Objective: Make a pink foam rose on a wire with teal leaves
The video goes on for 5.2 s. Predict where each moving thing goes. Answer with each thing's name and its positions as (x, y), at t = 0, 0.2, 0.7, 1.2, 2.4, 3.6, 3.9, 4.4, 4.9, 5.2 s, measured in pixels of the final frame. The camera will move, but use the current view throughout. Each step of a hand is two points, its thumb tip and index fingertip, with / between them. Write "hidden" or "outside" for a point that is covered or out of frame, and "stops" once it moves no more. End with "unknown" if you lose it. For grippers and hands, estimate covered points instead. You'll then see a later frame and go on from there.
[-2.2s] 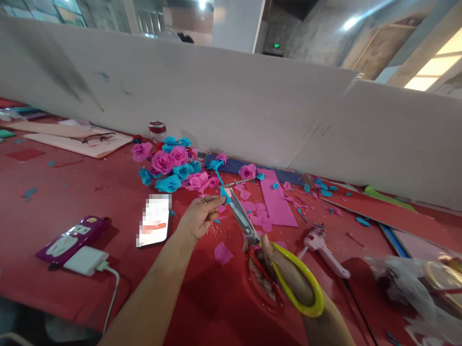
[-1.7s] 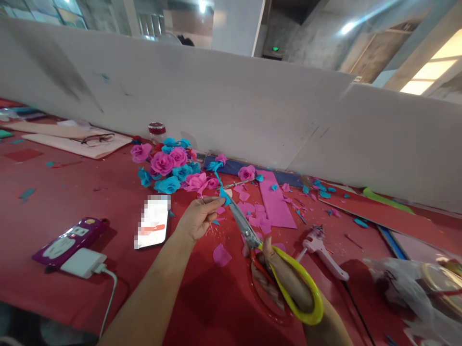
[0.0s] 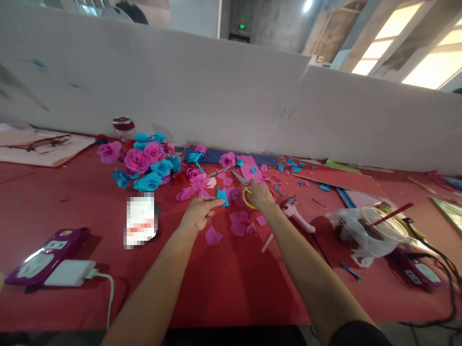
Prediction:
pink foam rose on wire: (198, 180) (201, 182) (204, 181) (205, 184) (204, 180) (202, 184) (210, 184) (206, 181) (220, 189) (237, 200)
teal foam leaf: (222, 197) (224, 198) (235, 201) (233, 204) (228, 203) (236, 198) (229, 202) (226, 200) (243, 213) (257, 238)
teal foam cut pieces: hidden hidden (223, 201) (224, 205) (223, 210) (217, 207) stops
left hand: (228, 201)/(220, 201) (230, 203)/(221, 203) (228, 208)/(221, 206) (228, 210)/(219, 209) (229, 203)/(223, 205) (217, 210)/(216, 204) (228, 202)/(225, 200) (229, 195)/(226, 200) (242, 215)/(237, 209) (257, 236)/(251, 228)
right hand: (249, 191)/(250, 185) (239, 193)/(238, 189) (236, 201)/(237, 202) (233, 202)/(235, 206) (228, 204)/(231, 207) (238, 199)/(239, 201) (232, 202)/(233, 204) (232, 203)/(230, 203) (289, 218)/(287, 205) (298, 225)/(297, 212)

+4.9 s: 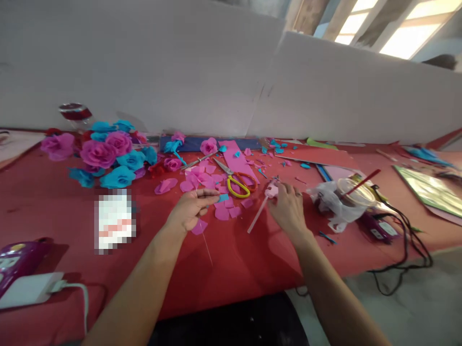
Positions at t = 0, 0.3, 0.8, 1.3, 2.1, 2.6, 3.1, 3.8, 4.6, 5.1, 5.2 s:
pink hot glue gun: (274, 189) (275, 190) (284, 230) (275, 231) (275, 228) (274, 228) (273, 230) (271, 194) (288, 200) stops
pink foam rose on wire: (197, 177) (218, 186) (226, 192) (228, 193) (230, 193) (230, 193) (230, 193) (205, 173) (217, 177) stops
teal foam leaf: (224, 198) (241, 221) (242, 227) (241, 227) (241, 227) (241, 226) (241, 226) (227, 207) (233, 214) (230, 205) (230, 203)
left hand: (223, 200)/(218, 195) (241, 219)/(234, 212) (241, 226)/(234, 217) (237, 224)/(233, 219) (237, 226)/(234, 219) (237, 226)/(234, 219) (237, 226)/(234, 220) (226, 207)/(218, 199) (230, 214)/(220, 201) (236, 219)/(225, 204) (236, 214)/(224, 202)
right hand: (271, 198)/(269, 186) (281, 204)/(279, 192) (283, 239)/(285, 249) (272, 240)/(271, 244) (271, 236)/(278, 247) (270, 236)/(267, 236) (269, 239)/(266, 236) (280, 198)/(278, 195) (238, 211)/(228, 203) (240, 214)/(232, 217) (240, 211)/(233, 215)

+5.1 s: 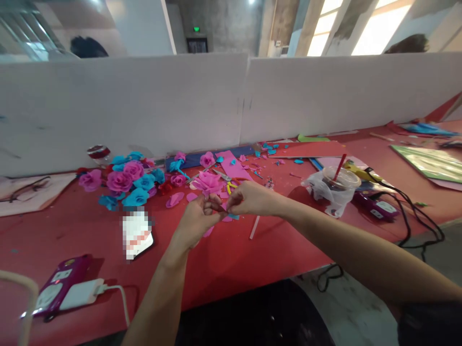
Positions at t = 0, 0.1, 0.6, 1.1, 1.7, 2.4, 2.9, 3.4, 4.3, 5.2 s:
pink foam rose on wire: (209, 183) (209, 183) (192, 180) (188, 182) (191, 183) (192, 184) (196, 184) (199, 186) (194, 192) (192, 187)
teal foam leaf: (224, 203) (223, 202) (218, 192) (212, 187) (210, 186) (209, 187) (215, 184) (215, 188) (214, 195) (213, 191)
left hand: (230, 214)/(221, 204) (230, 209)/(220, 202) (204, 193)/(200, 197) (199, 194)/(201, 198) (199, 194)/(202, 198) (202, 194)/(203, 197) (213, 192)/(208, 197) (216, 192)/(212, 194) (214, 200)/(207, 202) (206, 196)/(206, 198)
right hand: (234, 210)/(229, 214) (234, 208)/(229, 212) (223, 192)/(223, 192) (215, 188)/(217, 189) (211, 187)/(213, 188) (212, 187)/(213, 187) (214, 189)/(215, 188) (217, 193)/(222, 185) (222, 192)/(222, 199) (223, 189)/(225, 196)

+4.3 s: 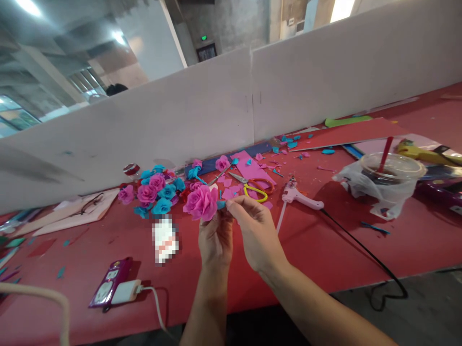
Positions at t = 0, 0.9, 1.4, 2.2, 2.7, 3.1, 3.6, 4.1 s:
pink foam rose on wire: (201, 203) (203, 197) (205, 197) (204, 193) (212, 194) (212, 201) (208, 203) (205, 201)
teal foam leaf: (221, 205) (222, 200) (223, 199) (215, 196) (221, 204) (223, 219) (223, 216) (210, 222)
left hand: (222, 209)/(216, 212) (218, 204)/(216, 207) (222, 203)/(220, 208) (218, 203)/(217, 204) (221, 210)/(219, 213) (219, 221)/(219, 222) (218, 223)/(216, 223) (214, 218)/(214, 215)
right hand: (228, 202)/(228, 209) (229, 198)/(232, 205) (230, 198)/(235, 208) (220, 201)/(227, 192) (215, 205)/(222, 200) (216, 216)/(223, 215) (209, 220)/(216, 216) (209, 215)/(213, 213)

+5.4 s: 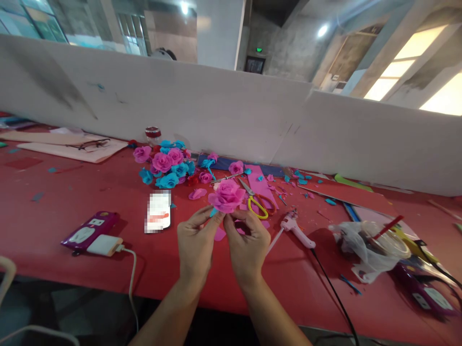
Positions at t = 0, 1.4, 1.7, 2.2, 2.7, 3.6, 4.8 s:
pink foam rose on wire: (227, 196) (223, 199) (234, 203) (202, 199) (203, 198) (225, 208) (226, 215)
teal foam leaf: (214, 211) (226, 209) hidden hidden hidden hidden hidden
teal foam leaf: hidden (226, 213) (226, 213) (226, 213) (226, 213) (238, 231) (235, 246)
left hand: (225, 211)/(221, 201) (223, 211)/(220, 208) (230, 220)/(227, 215) (205, 216)/(199, 211) (206, 214)/(203, 213) (240, 228)/(232, 223) (234, 238)/(232, 235)
right hand: (227, 214)/(226, 215) (279, 229)/(277, 220) (295, 234)/(295, 224) (293, 230)/(294, 218) (230, 213)/(229, 213) (241, 234)/(245, 225) (297, 234)/(298, 223)

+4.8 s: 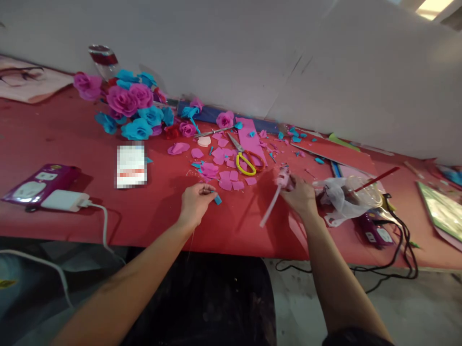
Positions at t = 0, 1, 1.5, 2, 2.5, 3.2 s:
pink hot glue gun: (284, 180) (243, 206) (244, 205) (279, 183) (289, 189) (289, 189)
pink foam rose on wire: (209, 170) (210, 172) (210, 171) (201, 168) (209, 167) (200, 159)
teal foam leaf: (218, 200) (217, 200) (217, 200) (213, 196) (220, 200) (229, 174)
left hand: (218, 192)/(215, 190) (217, 194)/(216, 192) (217, 194)/(216, 192) (214, 189)/(209, 187) (220, 193)/(216, 188) (203, 176)/(199, 180)
right hand: (282, 189)/(284, 179) (237, 215)/(227, 203) (239, 212)/(230, 203) (282, 190)/(285, 187) (222, 196)/(216, 195) (234, 177)/(232, 180)

